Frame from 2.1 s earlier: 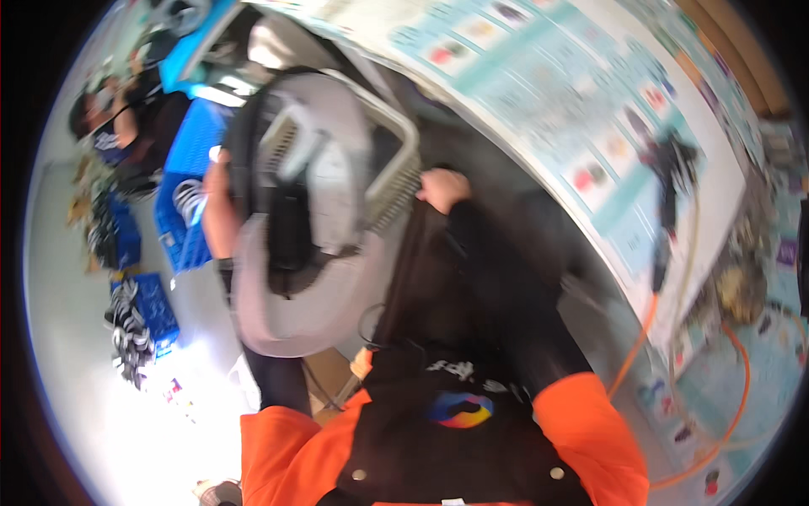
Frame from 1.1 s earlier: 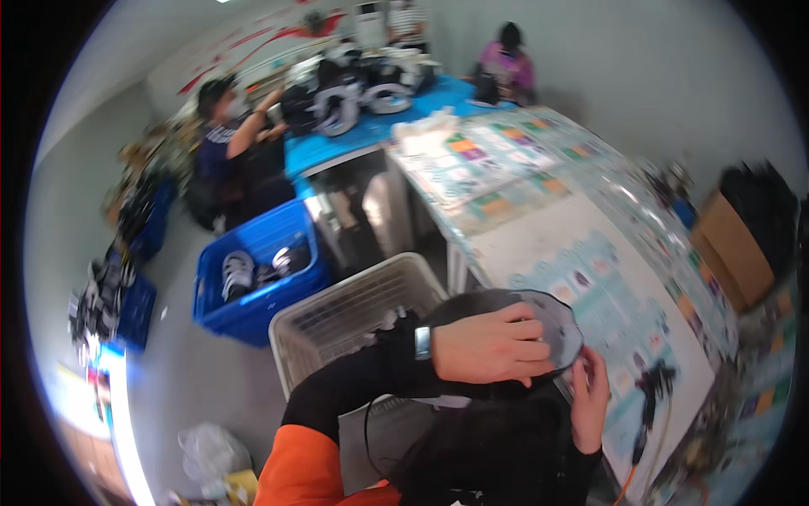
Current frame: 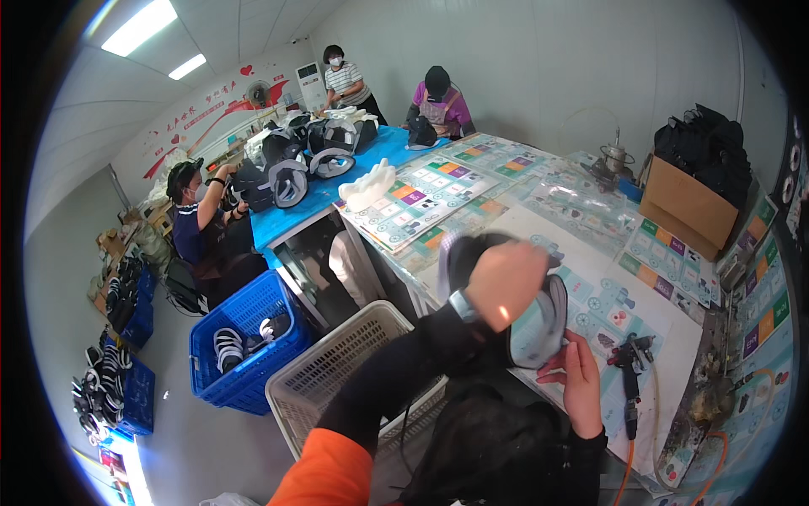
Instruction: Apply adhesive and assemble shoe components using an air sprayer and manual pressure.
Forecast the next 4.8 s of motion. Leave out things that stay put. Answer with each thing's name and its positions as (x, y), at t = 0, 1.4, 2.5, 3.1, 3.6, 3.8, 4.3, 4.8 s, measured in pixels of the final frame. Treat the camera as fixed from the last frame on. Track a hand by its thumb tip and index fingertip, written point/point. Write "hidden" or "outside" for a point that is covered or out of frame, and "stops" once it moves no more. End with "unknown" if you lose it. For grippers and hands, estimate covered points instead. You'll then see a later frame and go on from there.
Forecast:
black shoe upper with gray lining: (512, 304) (539, 258) (543, 250) (558, 278) (542, 294) (539, 300) (537, 288) (534, 319)
black and red air spray gun: (631, 373) (581, 352) (593, 360) (609, 370) (589, 379) (589, 381) (618, 379) (651, 388)
left hand: (542, 269)/(531, 266) (579, 269)/(568, 261) (540, 253)/(541, 228) (569, 323)/(573, 300) (542, 342)/(547, 316) (535, 347)/(539, 320) (528, 312)/(524, 297) (496, 329)/(494, 316)
right hand: (577, 337)/(561, 331) (581, 368)/(581, 359) (585, 382)/(584, 363) (603, 388)/(604, 381) (582, 392)/(580, 385) (579, 395)/(577, 388) (605, 398)/(610, 388) (573, 340)/(604, 311)

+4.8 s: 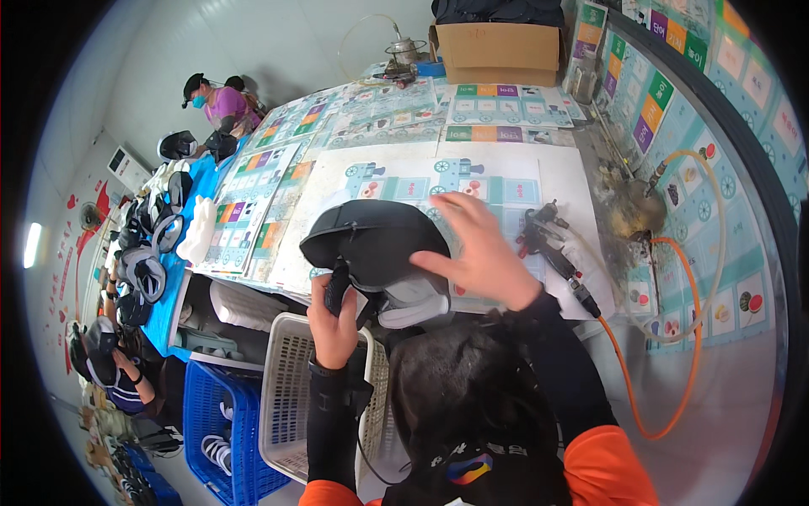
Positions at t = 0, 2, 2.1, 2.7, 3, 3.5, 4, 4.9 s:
black shoe upper with gray lining: (379, 253) (382, 229) (386, 226) (385, 228) (384, 227) (369, 213) (379, 215) (380, 209)
black and red air spray gun: (551, 249) (534, 232) (525, 237) (481, 283) (481, 287) (496, 290) (488, 292) (497, 288)
left hand: (349, 287)/(338, 276) (350, 190)/(355, 206) (350, 190)/(356, 206) (351, 191)/(355, 207) (350, 193)/(354, 208) (339, 176)/(337, 175) (355, 176)/(352, 171) (352, 173)/(353, 160)
right hand: (424, 253)/(443, 202) (530, 252)/(530, 237) (516, 263)/(514, 245) (483, 297)/(482, 293) (486, 300)/(481, 292) (492, 305)/(489, 291) (486, 310)/(489, 298) (496, 312)/(493, 291)

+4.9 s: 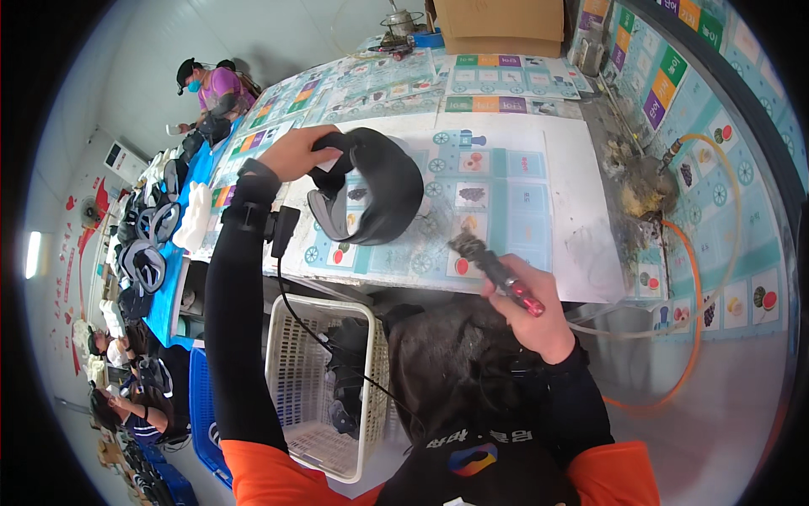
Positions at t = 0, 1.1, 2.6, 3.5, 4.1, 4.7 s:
black shoe upper with gray lining: (369, 186) (379, 202) stops
black and red air spray gun: (494, 271) (496, 258) (471, 306) (460, 306) (445, 324) (493, 266)
left hand: (337, 150)/(339, 136) (361, 166)/(366, 153) stops
right hand: (495, 294)/(491, 271) (499, 279)/(497, 262) (481, 321)/(479, 306) (470, 320)/(471, 303) (453, 334)/(449, 317) (495, 283)/(501, 275)

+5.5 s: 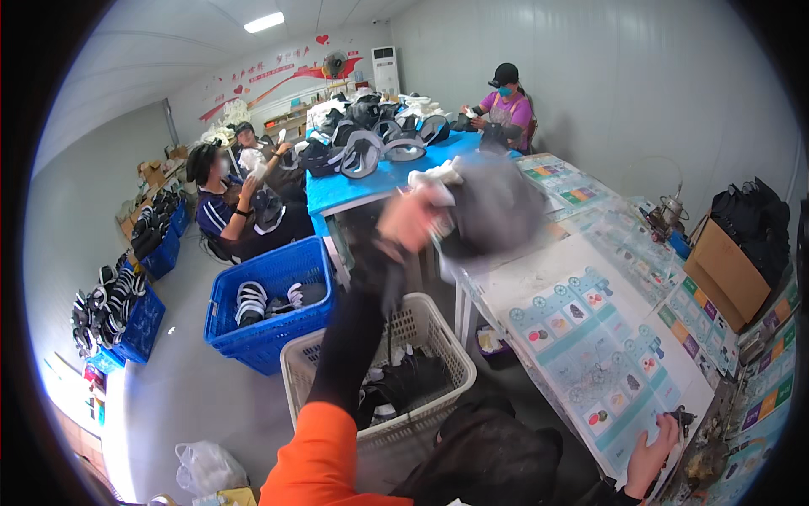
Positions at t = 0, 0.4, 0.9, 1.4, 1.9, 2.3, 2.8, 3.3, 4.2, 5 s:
black shoe upper with gray lining: hidden hidden (360, 404) (372, 410) (352, 410) (375, 366) (483, 406) (496, 431) (492, 435) (491, 390)
left hand: (436, 204)/(443, 196) (391, 360)/(392, 358) (380, 423)/(375, 423) (373, 419)/(363, 411) (361, 412)/(358, 412) (350, 368)/(347, 370) (462, 358)/(472, 345) (468, 420)/(479, 406) (476, 399)/(474, 401) (485, 361)/(496, 350)
right hand: (650, 436)/(666, 416) (633, 436)/(639, 420) (617, 437)/(619, 423) (568, 428)/(567, 425) (541, 423)/(538, 420) (507, 412)/(504, 398) (524, 397)/(531, 364) (515, 444)/(524, 433) (524, 435)/(527, 432) (586, 396)/(601, 382)

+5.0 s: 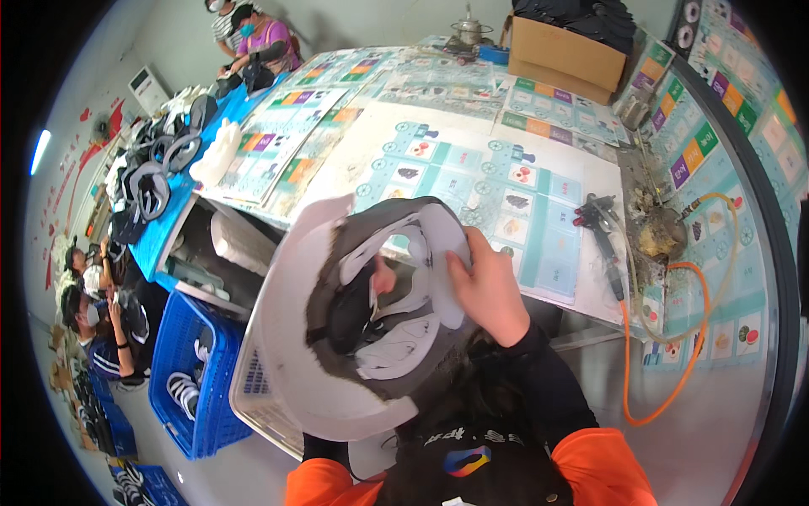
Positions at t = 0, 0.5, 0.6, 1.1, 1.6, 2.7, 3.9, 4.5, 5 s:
black shoe upper with gray lining: (367, 310) (461, 171) (449, 175) (463, 170) (461, 173) (459, 177) (462, 181) (460, 189) (449, 198)
black and red air spray gun: (602, 234) (602, 234) (602, 234) (591, 219) (548, 225) (552, 226) (559, 242) (533, 253) (506, 275)
left hand: (346, 284)/(351, 265) (413, 139)/(420, 139) (417, 134)/(427, 143) (437, 130)/(443, 136) (432, 128)/(436, 137) (431, 131)/(435, 139) (432, 139)/(436, 145) (432, 143)/(435, 145) (424, 158)/(420, 154)
right hand: (458, 251)/(464, 226) (474, 235)/(465, 236) (487, 235)/(484, 242) (591, 218)/(597, 216) (541, 245)/(538, 239) (547, 246)/(547, 240) (552, 263)/(552, 255) (525, 274)/(519, 263) (509, 293)/(503, 279)

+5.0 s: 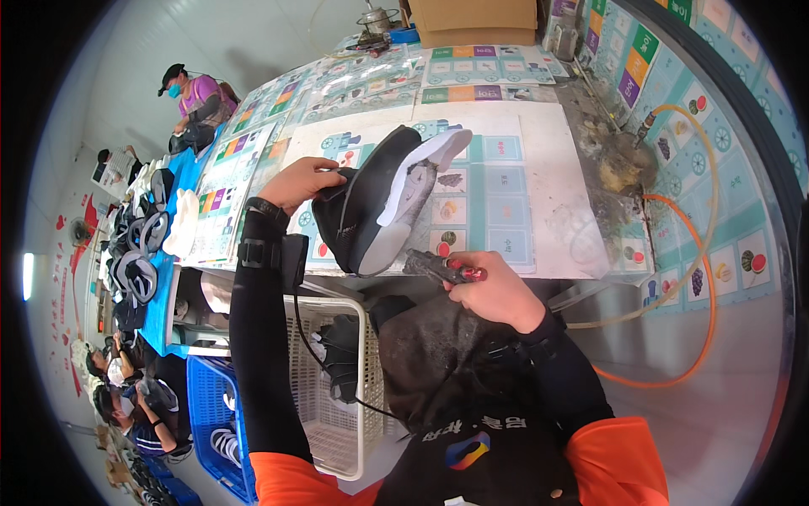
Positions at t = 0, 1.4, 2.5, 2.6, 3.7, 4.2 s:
black shoe upper with gray lining: (382, 202) (385, 197) (370, 225) (367, 226) (363, 246) (364, 246)
black and red air spray gun: (444, 269) (465, 231) (459, 240) (460, 237) (452, 264) (454, 267)
left hand: (341, 175)/(343, 169) (337, 175)/(349, 153) (318, 206)/(322, 174) (316, 208)/(320, 176) (313, 225)/(317, 201) (313, 226)/(316, 203)
right hand: (458, 284)/(450, 270) (480, 243)/(473, 230) (467, 257)/(461, 252) (469, 252)/(464, 246) (461, 283)/(460, 273) (464, 286)/(464, 278)

